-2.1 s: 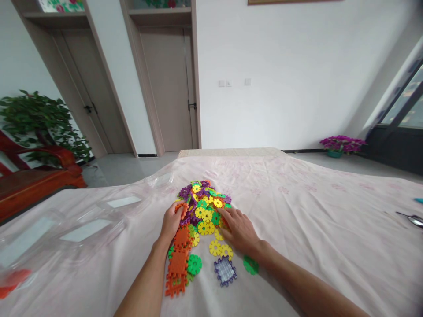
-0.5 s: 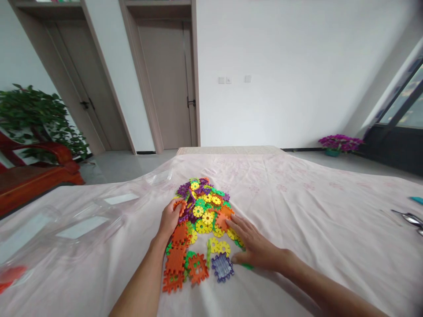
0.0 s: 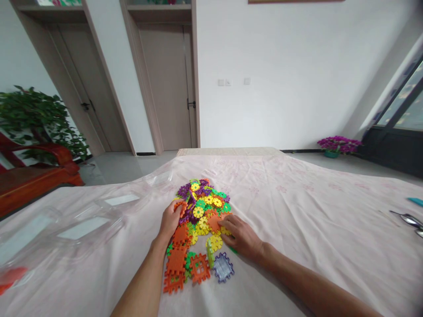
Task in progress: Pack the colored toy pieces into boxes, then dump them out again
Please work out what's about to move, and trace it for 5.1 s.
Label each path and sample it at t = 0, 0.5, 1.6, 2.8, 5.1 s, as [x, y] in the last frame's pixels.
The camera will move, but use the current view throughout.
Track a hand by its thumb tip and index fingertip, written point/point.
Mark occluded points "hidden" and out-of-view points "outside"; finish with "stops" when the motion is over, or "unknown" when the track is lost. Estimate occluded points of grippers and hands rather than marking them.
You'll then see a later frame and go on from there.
purple square piece: [223, 267] [223, 267] hidden [229, 229] [235, 236]
right hand: [224, 233]/[217, 225] [209, 199]/[207, 195] [203, 289]/[191, 259] [222, 202]/[218, 199] [225, 201]/[223, 208]

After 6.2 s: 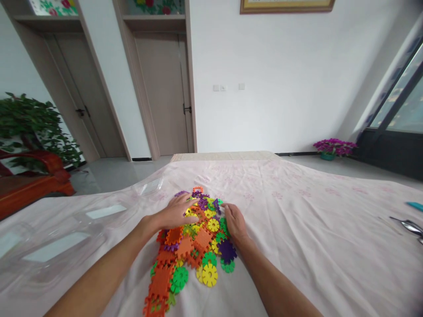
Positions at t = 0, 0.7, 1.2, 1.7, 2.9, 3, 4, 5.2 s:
pile of colorful toy pieces: [195, 237] [196, 231] [190, 225] [194, 228] stops
purple triangle piece: hidden hidden hidden hidden [224, 198] [228, 196] [241, 196] [241, 196]
green snowflake disc: hidden hidden hidden hidden [219, 202] [219, 202] [219, 202] [262, 201]
purple square piece: [227, 251] [227, 251] [225, 235] [221, 220] [207, 269] stops
left hand: [197, 219]/[198, 200] [179, 259]/[188, 234] [219, 265]/[230, 251] [170, 209]/[171, 206] [163, 212]/[166, 209] stops
right hand: [226, 205]/[221, 207] [225, 205]/[219, 205] [230, 204]/[221, 204] [222, 208]/[217, 204] [228, 200]/[225, 200] [232, 199]/[229, 197] [227, 207]/[222, 195] [243, 202]/[244, 195]

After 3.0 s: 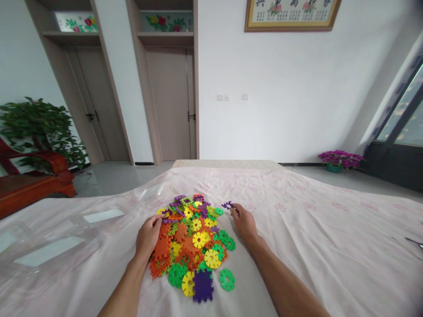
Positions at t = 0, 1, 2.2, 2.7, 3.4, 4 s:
purple triangle piece: [228, 206] [242, 207] stops
green snowflake disc: [219, 211] [219, 211] [264, 213] [254, 208] stops
green snowflake disc: [223, 236] [223, 236] [223, 236] [223, 236] [225, 230] [258, 207]
right hand: [232, 209]/[230, 206] [227, 218]/[222, 205] [243, 213]/[245, 205] [228, 219]/[227, 219] [227, 230]/[228, 228] [250, 204]/[250, 202]

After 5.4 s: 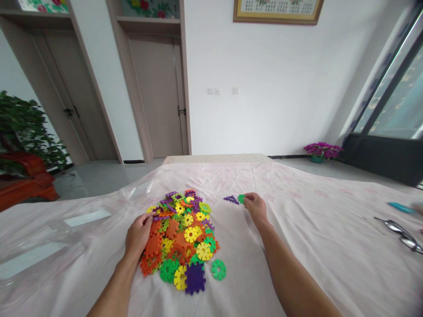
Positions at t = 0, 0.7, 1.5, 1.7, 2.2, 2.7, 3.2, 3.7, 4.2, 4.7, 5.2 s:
green snowflake disc: hidden hidden hidden hidden hidden hidden hidden [205, 212] [206, 213] [207, 216] [213, 209]
right hand: [245, 199]/[244, 197] [219, 216]/[213, 215] [210, 219]/[205, 208] [210, 217]/[206, 209] [209, 217]/[205, 207] [209, 217]/[205, 211] [209, 217]/[205, 213] [210, 217]/[205, 214] [210, 217]/[207, 215] [212, 220]/[203, 214] [216, 209]/[211, 206]

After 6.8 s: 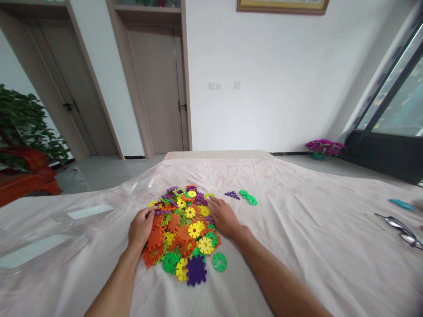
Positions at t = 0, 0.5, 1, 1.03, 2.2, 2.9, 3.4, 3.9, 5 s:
right hand: [214, 213]/[206, 201] [213, 211]/[208, 208] [213, 210]/[209, 209] [213, 210]/[209, 209] [213, 210]/[209, 208] [213, 210]/[208, 207] [214, 211]/[209, 204] [215, 211]/[209, 204] [213, 211]/[209, 209]

